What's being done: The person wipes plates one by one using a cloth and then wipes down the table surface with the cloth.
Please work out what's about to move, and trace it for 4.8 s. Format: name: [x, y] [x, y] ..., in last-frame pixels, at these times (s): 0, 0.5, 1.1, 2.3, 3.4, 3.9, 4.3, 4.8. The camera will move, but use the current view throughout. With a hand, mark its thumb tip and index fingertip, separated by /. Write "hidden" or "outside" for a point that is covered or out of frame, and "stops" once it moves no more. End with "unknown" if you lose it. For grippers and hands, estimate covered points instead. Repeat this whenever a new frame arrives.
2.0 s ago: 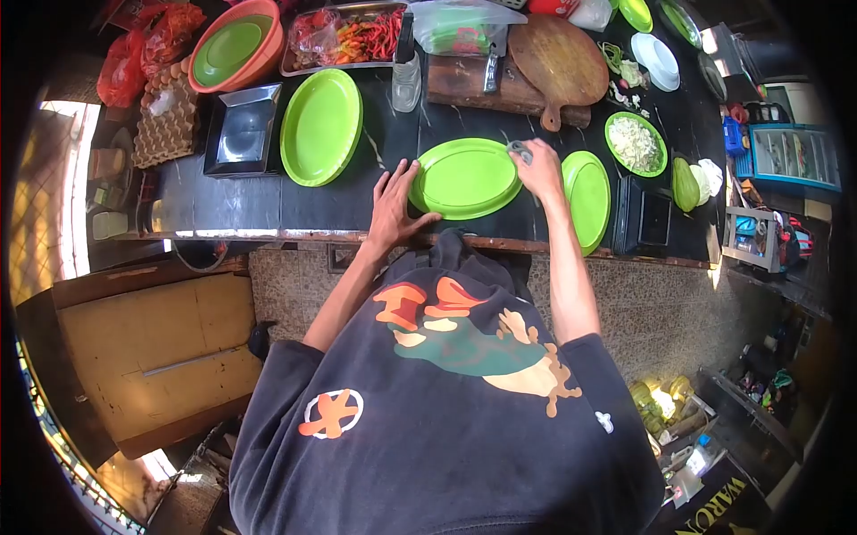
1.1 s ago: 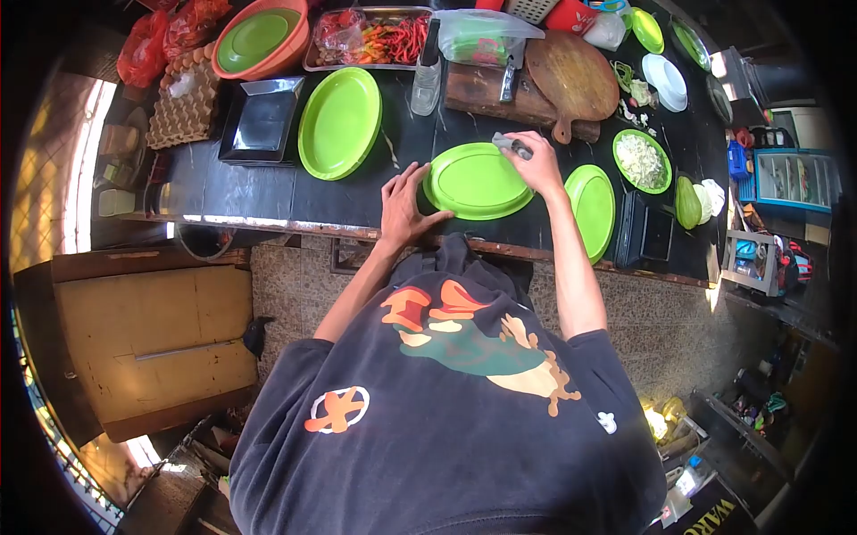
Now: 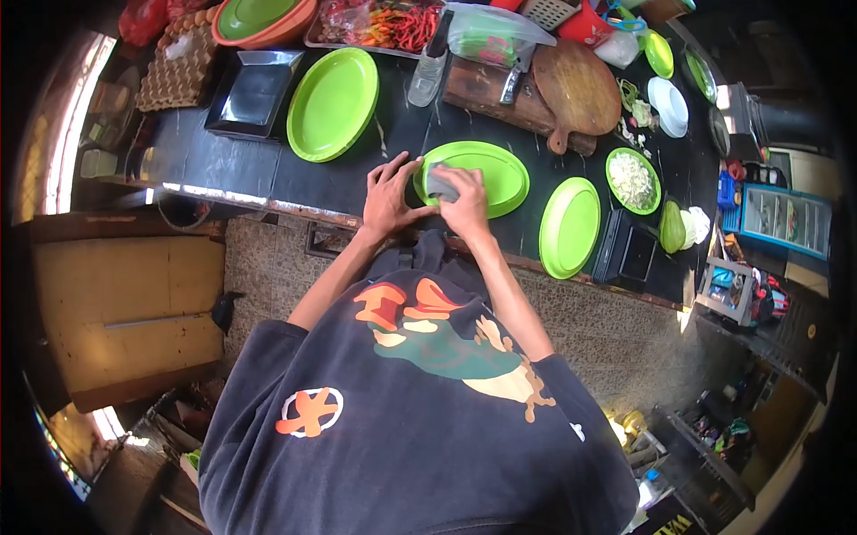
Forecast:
green oval plate: [471, 179] [470, 180] [478, 183] [474, 178] [478, 165] [480, 166] [487, 167] [481, 177]
grey cloth: [442, 183] [522, 167] [451, 140] [529, 184] [435, 148] [485, 188] [462, 189] [491, 163]
left hand: [438, 210]/[420, 160] [441, 212]/[422, 161] [447, 205]/[428, 160] [453, 209]/[440, 158] [435, 190]/[417, 151] [437, 194]/[425, 147] [455, 203]/[445, 144] [448, 208]/[444, 154]
right hand: [448, 193]/[439, 170] [509, 169]/[521, 153] [452, 147]/[443, 138] [528, 181]/[539, 172] [441, 155]/[434, 139] [479, 186]/[482, 168] [466, 200]/[468, 175] [488, 174]/[498, 153]

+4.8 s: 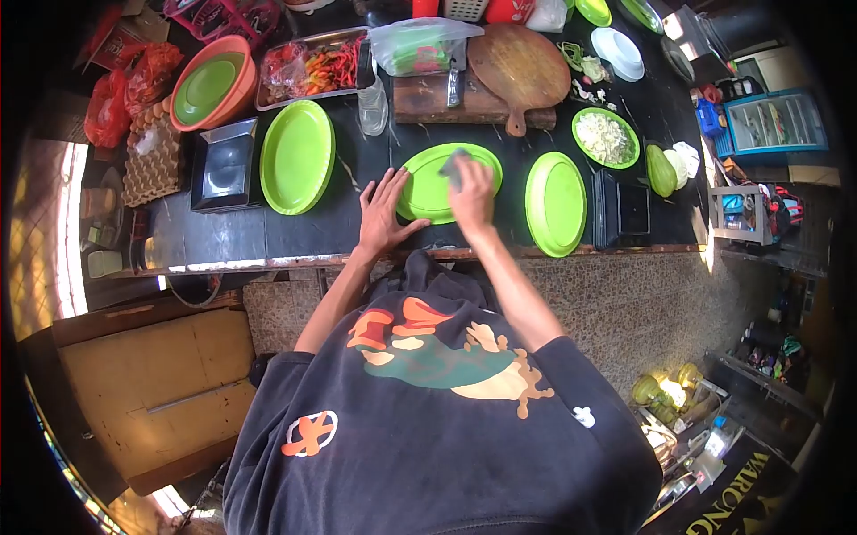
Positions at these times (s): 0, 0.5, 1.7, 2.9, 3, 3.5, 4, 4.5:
grey cloth: [455, 167] [421, 150] [512, 182] [466, 215] [457, 216] [470, 211] [409, 212] [464, 194]
left hand: [427, 222]/[407, 173] [430, 221]/[407, 173] [430, 225]/[411, 180] [436, 228]/[425, 181] [434, 226]/[423, 180] [425, 228]/[421, 181] [415, 227]/[420, 185] [429, 227]/[419, 178]
right hand: [455, 178]/[458, 155] [439, 159]/[419, 144] [508, 178]/[529, 163] [465, 213]/[488, 200] [455, 215]/[476, 199] [463, 212]/[479, 201] [425, 214]/[414, 202] [452, 196]/[468, 188]

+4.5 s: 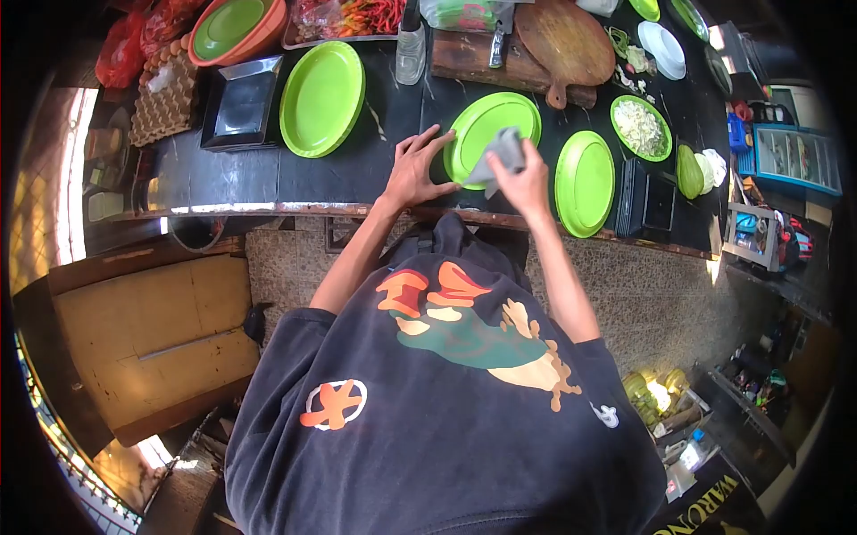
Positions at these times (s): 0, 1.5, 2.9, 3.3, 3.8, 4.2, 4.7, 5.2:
green oval plate: [491, 140] [502, 143] [493, 142] [499, 137] stops
grey cloth: [499, 156] [507, 158] [497, 106] [440, 150] [469, 126] [535, 116] [528, 179] [486, 153]
left hand: [457, 185]/[453, 133] [469, 180]/[458, 132] [467, 178]/[447, 125] [459, 176]/[436, 124] [482, 185]/[458, 126] unknown
right hand: [487, 156]/[505, 150] [511, 173]/[507, 142] [499, 116]/[499, 98] [451, 159]/[447, 140] [473, 131]/[467, 112] [535, 123]/[535, 105] [530, 176]/[540, 163] [486, 166]/[483, 140]

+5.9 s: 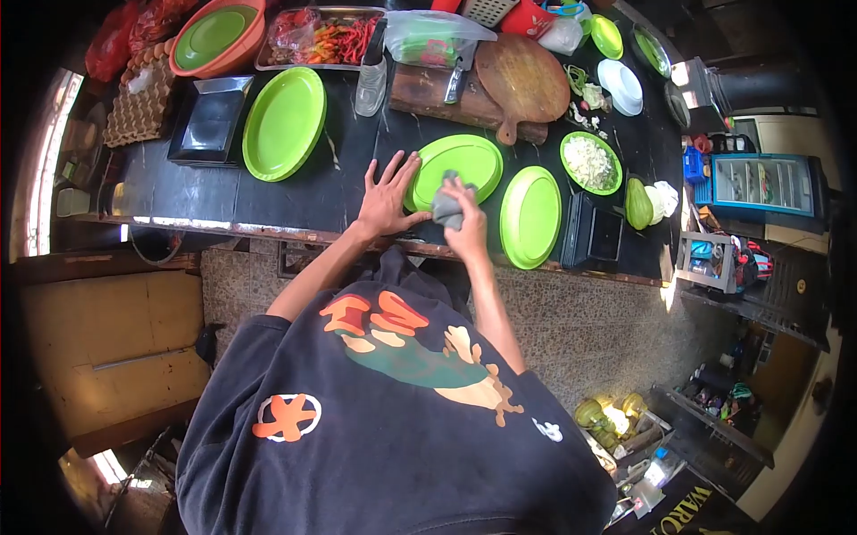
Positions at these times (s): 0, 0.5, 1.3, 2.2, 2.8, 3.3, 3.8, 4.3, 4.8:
grey cloth: [449, 203] [469, 163] [468, 227] [474, 223] [521, 190] [485, 186] [460, 203] [432, 199] [476, 210]
left hand: [428, 216]/[418, 158] [430, 217]/[419, 159] [423, 219]/[418, 163] [425, 165]/[427, 159] [448, 226]/[454, 206] [441, 228]/[397, 173] [437, 228]/[393, 171] [426, 228]/[396, 167] [420, 229]/[393, 170]
right hand: [453, 215]/[444, 189] [468, 174]/[471, 150] [470, 233]/[470, 221] [479, 226]/[479, 215] [518, 188]/[518, 182] [483, 200]/[487, 164] [460, 217]/[459, 191] [432, 212]/[434, 189] [480, 227]/[477, 203]

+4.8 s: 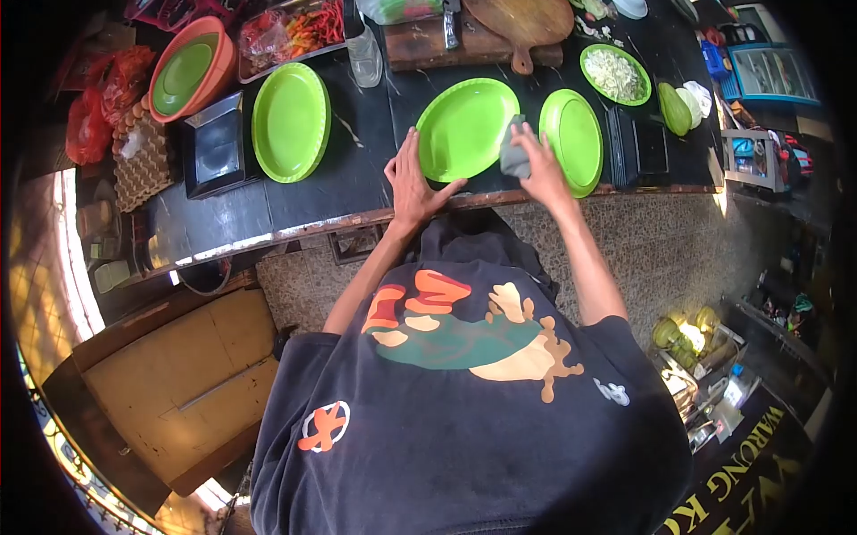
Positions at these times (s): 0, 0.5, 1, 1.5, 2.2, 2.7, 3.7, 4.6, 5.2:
green oval plate: [466, 130] [471, 130] [478, 127] [476, 124] [467, 122] [467, 124] [472, 119] [471, 114] [471, 111]
grey cloth: [514, 148] [509, 134] [517, 120] [444, 111] [440, 162] [438, 147] [485, 166] [481, 118] [467, 151]
left hand: [462, 182]/[416, 132] [466, 183]/[418, 132] [485, 172]/[428, 117] [484, 172]/[421, 117] [461, 177]/[402, 132] [463, 179]/[408, 134] [469, 173]/[418, 131] [470, 174]/[417, 127] [473, 164]/[423, 118]
right hand: [523, 165]/[513, 142] [506, 148]/[504, 127] [515, 128]/[518, 109] [448, 118]/[437, 96] [450, 176]/[434, 158] [449, 161]/[434, 138] [497, 173]/[480, 157] [487, 132]/[470, 112] [470, 159]/[451, 143]

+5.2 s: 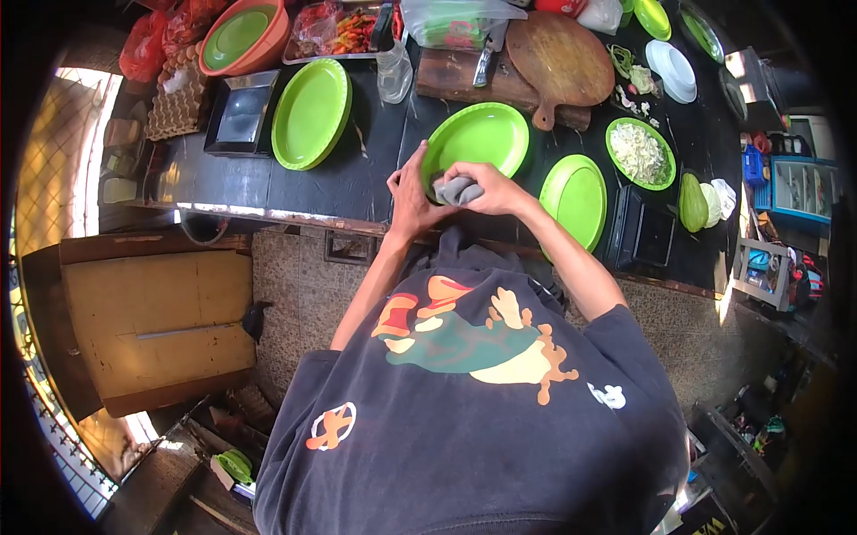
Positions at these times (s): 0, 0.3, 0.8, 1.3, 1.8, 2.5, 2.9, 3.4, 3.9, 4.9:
green oval plate: [474, 152] [475, 153] [478, 154] [482, 155] [479, 155] [486, 159] [489, 157] [481, 152] [448, 166] [448, 160]
grey cloth: [458, 190] [469, 152] [473, 189] [512, 165] [478, 138] [536, 163] [517, 197] [558, 182] [519, 152] [430, 204]
left hand: [462, 205]/[426, 146] [464, 206]/[434, 155] [467, 204]/[438, 160] [465, 205]/[434, 149] [465, 206]/[430, 146] [470, 213]/[442, 154] [480, 208]/[448, 149] [439, 195]/[449, 176] [403, 181]/[402, 172] [439, 216]/[404, 173]
right hand: [458, 199]/[444, 178] [484, 161]/[459, 140] [485, 191]/[482, 179] [520, 175]/[509, 158] [471, 152]/[470, 134] [535, 170]/[535, 153] [517, 210]/[520, 191] [557, 188]/[563, 172] [515, 160]/[522, 139] [443, 218]/[419, 195]

